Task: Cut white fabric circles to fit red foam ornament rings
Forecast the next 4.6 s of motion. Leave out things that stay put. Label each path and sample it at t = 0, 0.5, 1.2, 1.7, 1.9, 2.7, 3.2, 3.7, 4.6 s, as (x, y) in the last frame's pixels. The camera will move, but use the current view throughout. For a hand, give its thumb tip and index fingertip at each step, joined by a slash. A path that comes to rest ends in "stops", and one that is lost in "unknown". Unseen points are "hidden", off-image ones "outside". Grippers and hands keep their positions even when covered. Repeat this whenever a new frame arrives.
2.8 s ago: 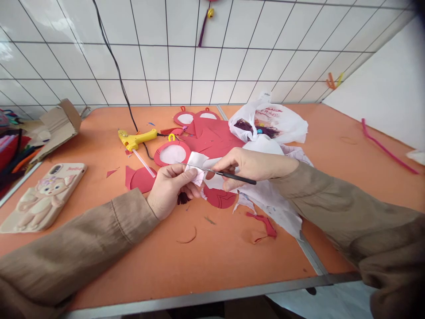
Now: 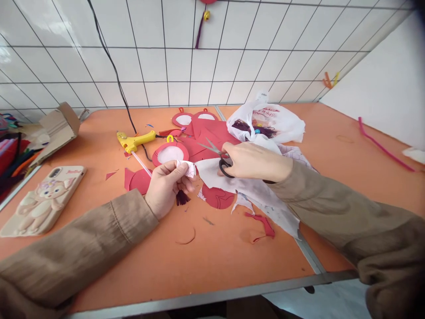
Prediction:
small white fabric piece with pink print: (189, 169) (192, 171) (196, 175) (195, 172) (198, 171) (198, 170) (201, 175) (201, 173) (199, 173)
left hand: (193, 163)/(189, 176) (198, 166)/(193, 179) (204, 170)/(192, 176) (201, 169)/(196, 172) (201, 170)/(194, 176) (194, 171)/(197, 162) (208, 175)/(199, 187) (207, 173)/(196, 185) (202, 172)/(195, 184)
right hand: (220, 169)/(227, 159) (231, 172)/(230, 169) (193, 177)/(200, 181) (199, 172)/(204, 178) (202, 171)/(202, 175) (198, 171)/(198, 161) (199, 175)/(196, 165) (201, 171)/(200, 167) (202, 172)/(200, 166)

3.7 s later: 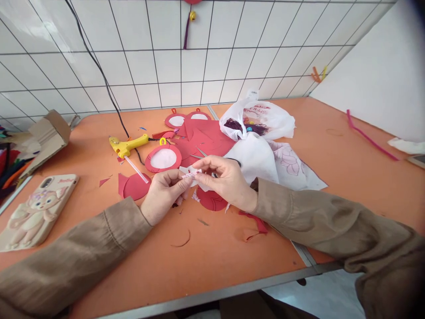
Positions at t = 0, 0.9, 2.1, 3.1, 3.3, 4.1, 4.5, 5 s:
black-handled scissors: (216, 159) (216, 159) (213, 163) (209, 146) (210, 153) stops
small white fabric piece with pink print: (193, 175) (191, 175) (167, 154) (182, 161) (189, 171) (192, 173) (189, 175) (188, 174)
left hand: (198, 176)/(189, 187) (193, 174)/(188, 187) (175, 156)/(170, 167) (185, 162)/(180, 175) (194, 170)/(187, 185) (199, 175)/(190, 185) (187, 165)/(187, 182) (199, 178)/(194, 190)
right hand: (192, 174)/(192, 169) (193, 174)/(192, 169) (224, 174)/(224, 168) (195, 172)/(201, 156) (192, 177)/(195, 161) (196, 177)/(198, 163) stops

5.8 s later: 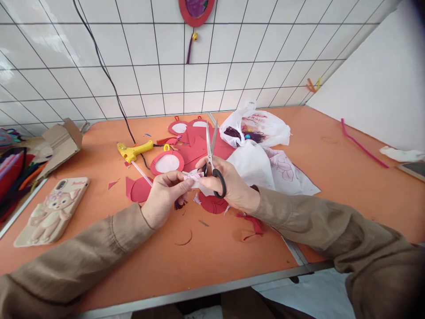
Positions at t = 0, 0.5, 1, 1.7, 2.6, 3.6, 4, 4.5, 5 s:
black-handled scissors: (211, 161) (211, 160) (209, 163) (209, 179) (210, 172) (211, 172) (211, 172) (202, 183) (199, 192)
small white fabric piece with pink print: (193, 178) (192, 180) (186, 171) (176, 163) (193, 183) (194, 185) (194, 185) (183, 171) (182, 171)
left hand: (195, 179)/(188, 186) (190, 172)/(189, 186) (190, 172)/(183, 179) (183, 165)/(179, 174) (198, 184)/(192, 195) (197, 183)/(193, 194) (199, 186)/(194, 194) (187, 170)/(182, 181) (187, 172)/(184, 183)
right hand: (199, 183)/(200, 169) (200, 183)/(200, 170) (196, 178)/(198, 170) (208, 193)/(196, 193) (196, 191)/(200, 179) (198, 191)/(200, 178) (196, 190)/(199, 178) (203, 196)/(195, 195) (201, 206)/(196, 204)

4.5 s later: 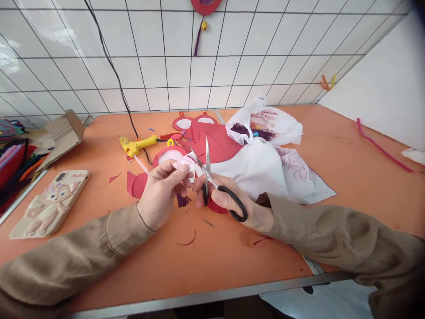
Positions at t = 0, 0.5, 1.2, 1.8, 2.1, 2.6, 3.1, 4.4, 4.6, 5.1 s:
black-handled scissors: (209, 179) (206, 189) (206, 187) (205, 186) (206, 186) (205, 188) (224, 166) (221, 166) (219, 169) (220, 165)
small white fabric piece with pink print: (188, 165) (188, 166) (187, 168) (187, 168) (187, 168) (188, 168) (200, 185) (203, 185) (202, 181) (204, 184)
left hand: (193, 164)/(186, 176) (193, 166)/(189, 178) (193, 170)/(190, 179) (194, 169)/(189, 179) (193, 169)/(189, 179) (194, 169)/(190, 180) (207, 183)/(200, 193) (207, 182)/(197, 189) (204, 179)/(195, 186) (205, 183)/(197, 190)
right hand: (211, 192)/(201, 192) (209, 203)/(201, 202) (207, 203)/(203, 202) (205, 202)/(203, 203) (206, 203)/(203, 203) (202, 200)/(203, 202) (203, 183)/(207, 171) (206, 185)/(207, 173) stops

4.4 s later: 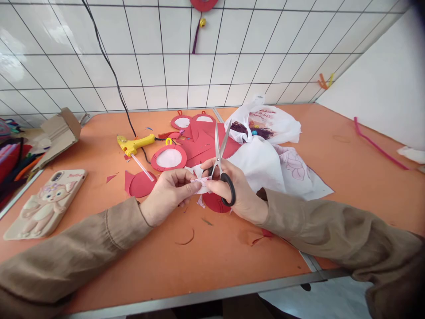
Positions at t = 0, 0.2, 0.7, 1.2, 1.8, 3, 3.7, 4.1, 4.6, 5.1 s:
black-handled scissors: (219, 165) (217, 167) (218, 164) (216, 167) (204, 186) (215, 169) (220, 166) (216, 167) stops
small white fabric piece with pink print: (201, 183) (200, 180) (202, 183) (194, 168) (188, 163) (189, 171) (198, 181) (199, 184) (197, 180) (196, 180)
left hand: (205, 181)/(195, 187) (201, 178)/(193, 185) (203, 182)/(195, 189) (197, 173)/(190, 181) (193, 167)/(186, 176) (190, 174)/(186, 181) (206, 184)/(202, 188) (207, 190)/(198, 192) (205, 182)/(197, 194) (208, 185)/(199, 192)
right hand: (204, 184)/(205, 171) (202, 185)/(204, 172) (204, 184)/(206, 172) (203, 179)/(202, 174) (203, 201)/(202, 203) (205, 177)/(200, 174) (201, 185)/(203, 170) (200, 187)/(201, 173) stops

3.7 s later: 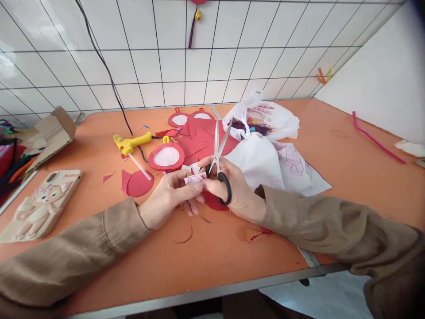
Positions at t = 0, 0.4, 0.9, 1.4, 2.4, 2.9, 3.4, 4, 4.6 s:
left hand: (204, 182)/(200, 186) (205, 188)/(196, 190) (203, 180)/(194, 192) (206, 183)/(196, 191) (207, 188)/(199, 198) (195, 179)/(186, 183) (197, 180)/(191, 183) (203, 181)/(196, 187) (202, 179)/(196, 187)

